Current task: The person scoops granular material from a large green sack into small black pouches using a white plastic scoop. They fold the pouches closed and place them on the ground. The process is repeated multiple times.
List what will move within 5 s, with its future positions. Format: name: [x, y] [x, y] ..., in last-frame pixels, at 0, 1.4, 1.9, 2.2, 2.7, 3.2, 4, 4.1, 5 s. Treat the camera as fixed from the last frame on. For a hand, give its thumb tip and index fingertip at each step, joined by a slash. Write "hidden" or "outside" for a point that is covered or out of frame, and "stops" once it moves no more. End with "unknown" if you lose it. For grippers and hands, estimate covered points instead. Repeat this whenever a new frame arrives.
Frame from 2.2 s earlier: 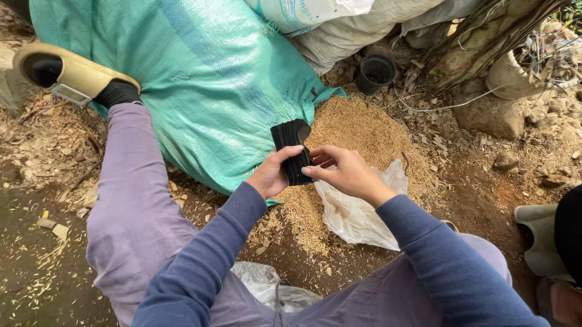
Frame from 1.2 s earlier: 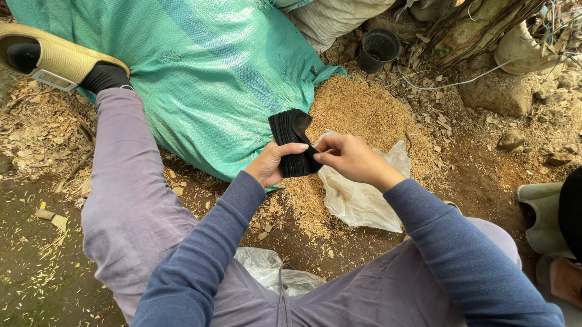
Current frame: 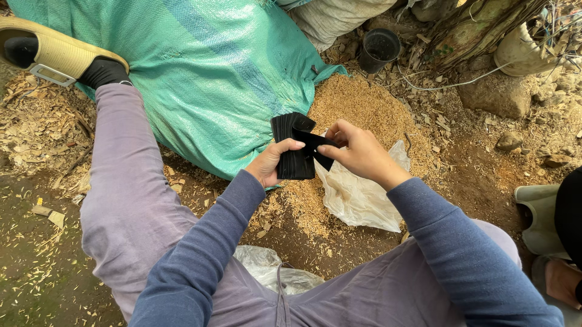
stack of flat black pouches: [292, 146] [292, 154] [292, 153] [294, 157] [294, 158] [297, 155] [298, 157] [298, 157] [220, 138]
small black plastic pouch: [314, 144] [315, 150] [312, 141] [310, 141] [309, 143] [316, 142] [323, 161] [324, 161] [325, 142]
left hand: [299, 147]/[305, 142] [297, 147]/[303, 148] [294, 143]/[304, 145] [297, 147]/[306, 148] [298, 147]/[305, 149] [310, 155]/[303, 138] [308, 146]/[311, 144] [304, 143]/[311, 145] [255, 143]/[217, 120]
right hand: [323, 148]/[330, 141] [325, 152]/[329, 148] [319, 154]/[327, 143] [323, 150]/[324, 143] [324, 148]/[325, 144] [317, 151]/[318, 140] [320, 149]/[328, 150] [320, 147]/[329, 149] [330, 152]/[342, 147]

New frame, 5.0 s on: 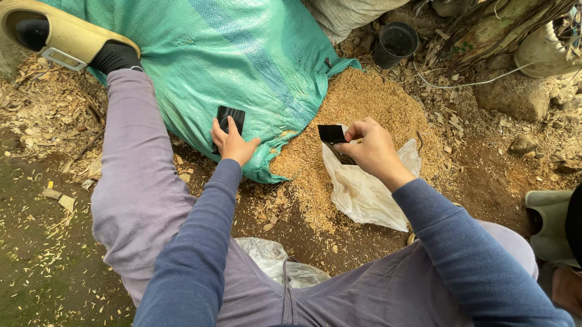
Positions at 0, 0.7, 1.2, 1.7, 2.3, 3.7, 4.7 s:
small black plastic pouch: [334, 137] [326, 135] [324, 139] [326, 136] [324, 140] [348, 151] [312, 139]
left hand: [262, 135]/[226, 110] [315, 139]/[311, 135] [314, 139]/[312, 134] [311, 139]/[305, 133] [321, 141]/[317, 146] [340, 162]/[337, 153] [306, 147]/[302, 146]
right hand: [338, 148]/[351, 143] [332, 147]/[347, 141] [329, 153]/[342, 150] [330, 152]/[345, 148] [328, 154]/[344, 149] [347, 175]/[351, 164] [296, 194]/[304, 188]

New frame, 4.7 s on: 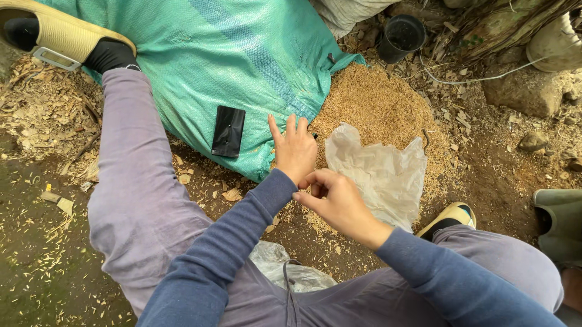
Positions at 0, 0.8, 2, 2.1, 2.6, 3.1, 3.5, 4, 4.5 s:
small black plastic pouch: [315, 136] [309, 132] [331, 150] [331, 150] [329, 147] [332, 151] [330, 152] [331, 151] [330, 156]
left hand: [308, 145]/[304, 143] [302, 143]/[300, 142] [323, 155]/[321, 154] [323, 154]/[321, 154] [317, 153]/[312, 152] [320, 152]/[319, 149] [315, 149]/[316, 147] [315, 150]/[315, 148] [321, 161]/[322, 153]
right hand: [298, 195]/[306, 188] [293, 201]/[299, 197] [333, 155]/[335, 154] [334, 154]/[338, 155] [335, 151]/[342, 153] [339, 154]/[343, 148] [345, 154]/[347, 150] [346, 154]/[348, 151] [334, 161]/[336, 157]

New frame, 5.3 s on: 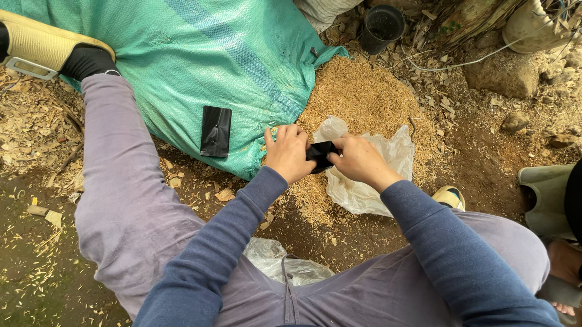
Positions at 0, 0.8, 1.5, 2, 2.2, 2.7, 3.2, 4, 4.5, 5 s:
left hand: [309, 161]/[304, 150] [301, 160]/[303, 155] [300, 158]/[302, 154] [299, 160]/[299, 151] [311, 162]/[311, 148] [309, 158]/[310, 152] [300, 154]/[302, 151] [307, 161]/[303, 138] [300, 165]/[297, 145] [307, 150]/[303, 133]
right hand: [331, 156]/[331, 149] [335, 156]/[335, 152] [335, 155]/[333, 150] [331, 158]/[330, 153] [330, 161]/[332, 154] [328, 160]/[329, 156] [338, 159]/[339, 158] [335, 156]/[335, 150] [341, 155]/[340, 151] [326, 152]/[341, 135]

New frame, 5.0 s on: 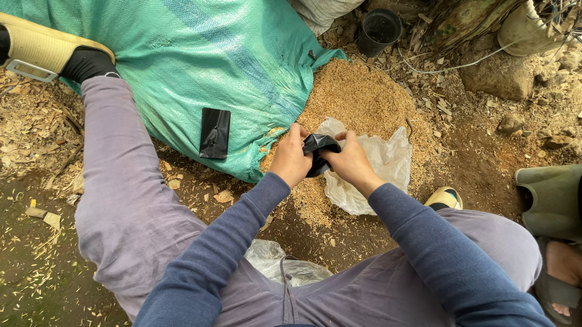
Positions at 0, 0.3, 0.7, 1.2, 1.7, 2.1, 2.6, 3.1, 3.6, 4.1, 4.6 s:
small black plastic pouch: [319, 153] [317, 156] [321, 160] [319, 156] [326, 169] [315, 181] [282, 177] [288, 181] [289, 183] [298, 185] [316, 175]
white translucent plastic bag: [366, 169] [366, 169] [366, 169] [366, 169] [366, 169] [366, 169] [357, 171] [393, 161] [386, 162] [372, 167] [363, 169]
left hand: [306, 151]/[302, 135] [295, 155]/[293, 132] [306, 155]/[307, 141] [304, 155]/[297, 138] [318, 165]/[322, 154] [307, 184]/[312, 178] [278, 181]/[282, 175] [279, 176]/[284, 175] [283, 188]/[283, 177] [292, 178]/[300, 170] [308, 178]/[312, 163]
right hand: [325, 154]/[339, 137] [334, 160]/[337, 143] [330, 158]/[334, 144] [323, 160]/[338, 140] [337, 160]/[332, 155] [320, 169]/[322, 166] [337, 185]/[341, 170] [360, 160]/[387, 150] [343, 164]/[367, 143] [337, 165]/[348, 147] [345, 167]/[341, 156]

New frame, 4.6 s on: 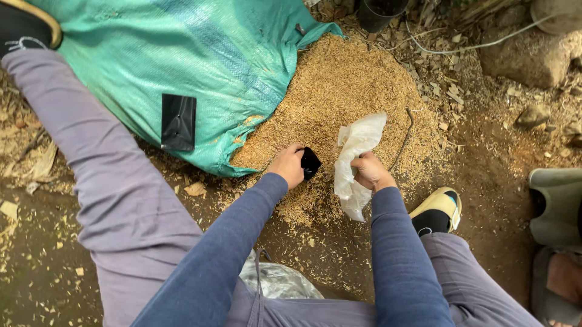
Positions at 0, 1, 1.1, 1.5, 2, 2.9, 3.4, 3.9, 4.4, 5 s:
small black plastic pouch: [309, 163] [312, 159] [313, 158] [291, 167] [299, 169] [278, 145] [306, 157] [308, 154] [309, 153] [307, 168]
white translucent plastic bag: [355, 163] [341, 153] [344, 152] [390, 125] [367, 176] [327, 175] [357, 165] [339, 147] [335, 148] [390, 138]
left hand: [301, 167]/[306, 150] [311, 166]/[313, 147] [311, 164]/[311, 146] [283, 156]/[280, 154] [286, 169]/[297, 158] [273, 151]/[273, 136] [294, 162]/[299, 145] [302, 163]/[305, 143] [306, 166]/[308, 143] [295, 174]/[305, 156]
right hand: [339, 157]/[337, 145] [330, 156]/[324, 140] [332, 154]/[327, 141] [379, 142]/[378, 131] [329, 184]/[347, 150] [296, 197]/[294, 172] [330, 159]/[337, 147] [333, 151]/[328, 143] [333, 144]/[329, 132] [379, 137]/[381, 125]

